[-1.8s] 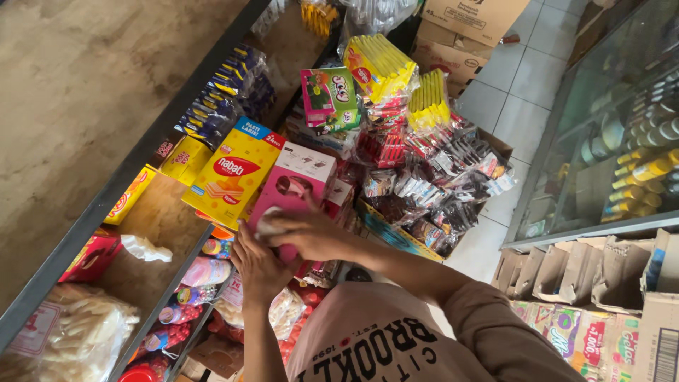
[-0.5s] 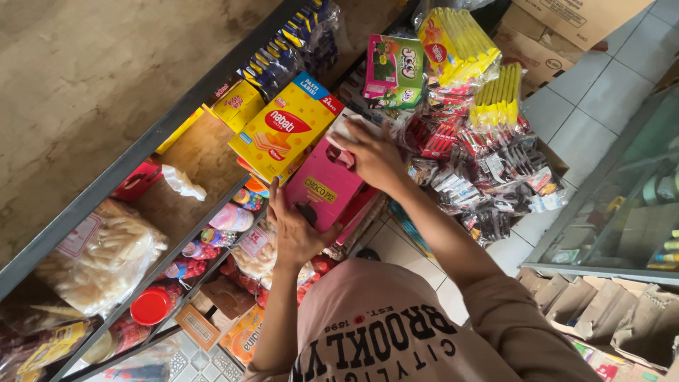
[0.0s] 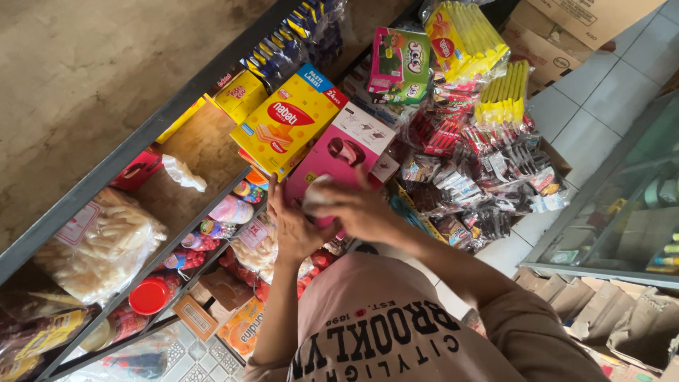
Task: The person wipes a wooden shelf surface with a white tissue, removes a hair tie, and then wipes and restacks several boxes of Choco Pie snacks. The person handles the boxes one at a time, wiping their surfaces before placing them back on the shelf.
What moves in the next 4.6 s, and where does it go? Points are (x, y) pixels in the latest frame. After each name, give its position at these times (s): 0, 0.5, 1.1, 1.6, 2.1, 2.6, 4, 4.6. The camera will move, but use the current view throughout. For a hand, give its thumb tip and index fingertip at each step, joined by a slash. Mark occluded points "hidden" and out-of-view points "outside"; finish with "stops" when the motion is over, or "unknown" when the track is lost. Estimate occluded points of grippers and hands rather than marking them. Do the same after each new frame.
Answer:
pink Choco Pie box: (337, 168) (329, 170) (333, 178) (332, 171) (310, 139) (295, 149) (271, 163) (170, 158)
white tissue: (316, 196) (332, 128) (376, 132) (366, 150) (286, 217) (353, 65) hidden (331, 152)
left hand: (335, 222)/(280, 183) (337, 225)/(279, 199) (311, 207)/(272, 185) (289, 208)/(260, 188) (262, 196)/(286, 180) (250, 210)/(288, 171) (290, 251)/(220, 279) (197, 250)/(68, 254)
right hand: (341, 210)/(315, 208) (347, 148)/(318, 140) (382, 157)/(366, 141) (379, 177)/(352, 170) (298, 249)/(285, 244) (358, 121)/(333, 105) (338, 176)/(299, 160) (222, 180)/(219, 162)

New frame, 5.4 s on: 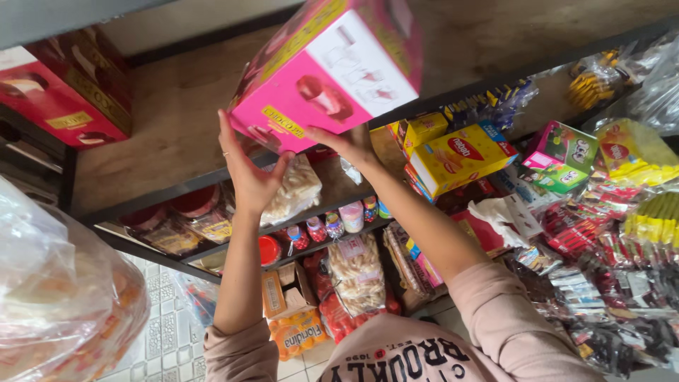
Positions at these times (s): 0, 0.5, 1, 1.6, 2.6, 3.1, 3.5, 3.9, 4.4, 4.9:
pink Choco Pie box: (324, 74) (233, 71) (140, 71) (112, 55) (130, 59) (129, 63) (129, 63) (129, 63) hidden hidden
white tissue: (496, 218) (496, 218) (496, 218) (496, 218) (496, 218) (496, 218) (496, 218) (496, 218) (508, 213) (520, 208)
red Choco Pie box: (483, 230) (483, 230) (483, 230) (483, 230) (483, 230) (483, 230) (483, 230) (483, 230) (483, 230) (494, 240)
left hand: (293, 153)/(217, 113) (244, 141)/(206, 124) (177, 127)/(113, 99) (173, 83)/(93, 69) (158, 74)/(110, 63) (179, 109)/(171, 106) (217, 108)/(211, 108) (343, 115)/(340, 110) (481, 210)/(478, 196) (484, 279)/(456, 219)
right hand: (311, 133)/(323, 93) (265, 142)/(273, 79) (220, 133)/(215, 96) (190, 95)/(188, 91) (178, 107)/(168, 78) (187, 116)/(170, 91) (224, 122)/(210, 92) (342, 133)/(342, 96) (483, 210)/(482, 184) (517, 229)/(512, 205)

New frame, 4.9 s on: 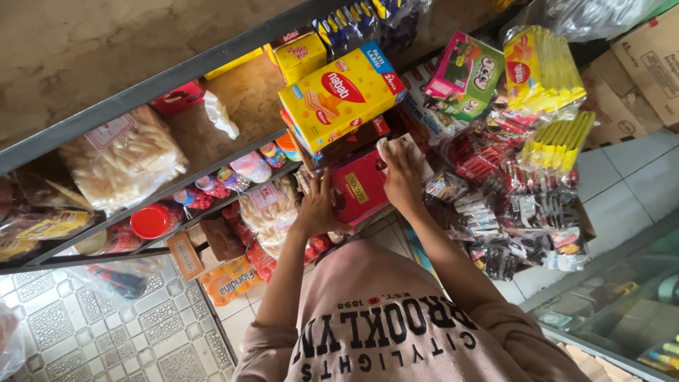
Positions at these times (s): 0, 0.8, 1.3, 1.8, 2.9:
white tissue: (390, 146) (405, 139) (359, 188) (449, 144) (358, 196)
red Choco Pie box: (366, 184) (368, 181) (376, 176) (379, 178) (375, 172)
left hand: (351, 230)/(323, 167) (352, 222)/(324, 172) (353, 224)/(321, 174) (341, 189)/(328, 171) (320, 172)/(322, 170)
right hand: (389, 169)/(382, 145) (406, 160)/(395, 141) (371, 202)/(352, 191) (439, 161)/(447, 143) (363, 210)/(348, 197)

